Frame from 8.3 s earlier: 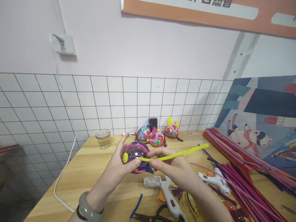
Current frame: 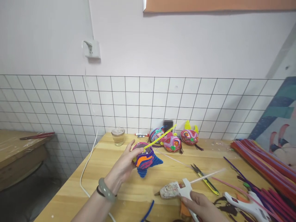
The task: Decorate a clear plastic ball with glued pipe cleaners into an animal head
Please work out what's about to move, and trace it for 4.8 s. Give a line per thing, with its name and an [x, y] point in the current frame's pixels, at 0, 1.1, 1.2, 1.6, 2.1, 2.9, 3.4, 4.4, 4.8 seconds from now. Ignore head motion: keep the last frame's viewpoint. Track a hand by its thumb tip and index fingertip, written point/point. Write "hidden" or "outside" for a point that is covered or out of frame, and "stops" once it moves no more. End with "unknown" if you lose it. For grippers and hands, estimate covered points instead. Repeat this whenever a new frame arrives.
clear ball decorated with pipe cleaners and blue ears: [144, 157] [157, 171] [157, 170] [156, 166] [156, 166] [159, 165] stops
yellow pipe cleaner: [160, 138] [164, 166] [164, 166] [163, 166] [164, 166] [165, 164] stops
left hand: [145, 148]/[136, 140] [159, 164]/[151, 149] [159, 164]/[150, 148] [160, 161]/[147, 146] [159, 161]/[146, 146] [162, 160]/[145, 148] [159, 157]/[147, 148] [158, 160]/[146, 149] [159, 160]/[143, 149]

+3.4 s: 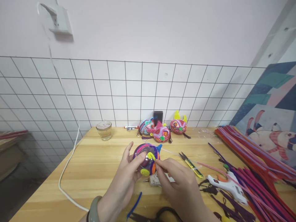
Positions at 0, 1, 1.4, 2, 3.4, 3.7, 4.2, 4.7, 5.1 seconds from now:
left hand: [144, 150]/[133, 142] [144, 154]/[132, 143] [144, 154]/[128, 142] [145, 153]/[132, 144] [149, 156]/[148, 150] [148, 156]/[148, 150] [149, 156]/[147, 151] [148, 156]/[146, 151] [148, 157]/[146, 154]

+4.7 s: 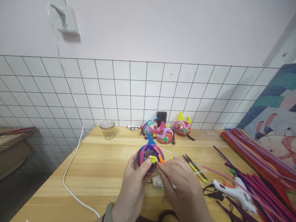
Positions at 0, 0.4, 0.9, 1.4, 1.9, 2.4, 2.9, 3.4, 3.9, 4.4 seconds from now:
yellow pipe cleaner: [154, 159] [154, 159] [154, 160] [154, 160] [155, 159] [155, 159] [155, 160] [156, 161] [157, 163] [158, 164]
left hand: [152, 158]/[150, 152] [152, 158]/[150, 154] [144, 153]/[148, 151] [150, 153]/[148, 152] [151, 155]/[146, 152] [152, 155]/[151, 148] [152, 156]/[151, 149] [152, 157]/[149, 151] [153, 159]/[144, 151] [154, 160]/[145, 152]
right hand: [162, 169]/[156, 169] [162, 169]/[155, 170] [162, 169]/[156, 170] [162, 169]/[156, 169] [164, 169]/[156, 168] [164, 169]/[156, 168] [164, 169]/[156, 169] [162, 168]/[158, 167] [162, 165]/[161, 170] [164, 165]/[162, 170]

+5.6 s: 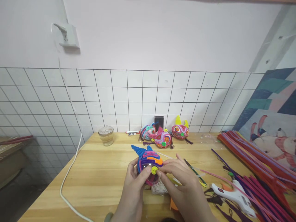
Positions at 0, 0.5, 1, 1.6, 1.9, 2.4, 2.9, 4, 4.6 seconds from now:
left hand: [149, 164]/[143, 157] [151, 164]/[144, 158] [151, 163]/[146, 158] [153, 166]/[145, 158] [153, 166]/[148, 156] [154, 165]/[150, 155] [154, 165]/[149, 155] [152, 166]/[147, 157] [152, 166]/[145, 156]

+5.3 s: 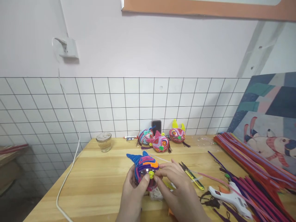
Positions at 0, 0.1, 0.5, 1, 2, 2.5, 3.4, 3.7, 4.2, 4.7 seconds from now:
left hand: [148, 171]/[142, 162] [148, 171]/[142, 162] [148, 172]/[141, 162] [148, 172]/[142, 163] [149, 172]/[143, 163] [152, 176]/[144, 162] stops

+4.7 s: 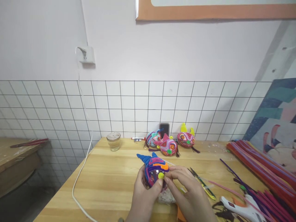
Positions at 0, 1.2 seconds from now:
clear ball decorated with pipe cleaners and blue ears: [156, 173] [151, 167]
yellow pipe cleaner: [161, 176] [168, 161]
left hand: [162, 176]/[153, 164] [151, 164]/[153, 161]

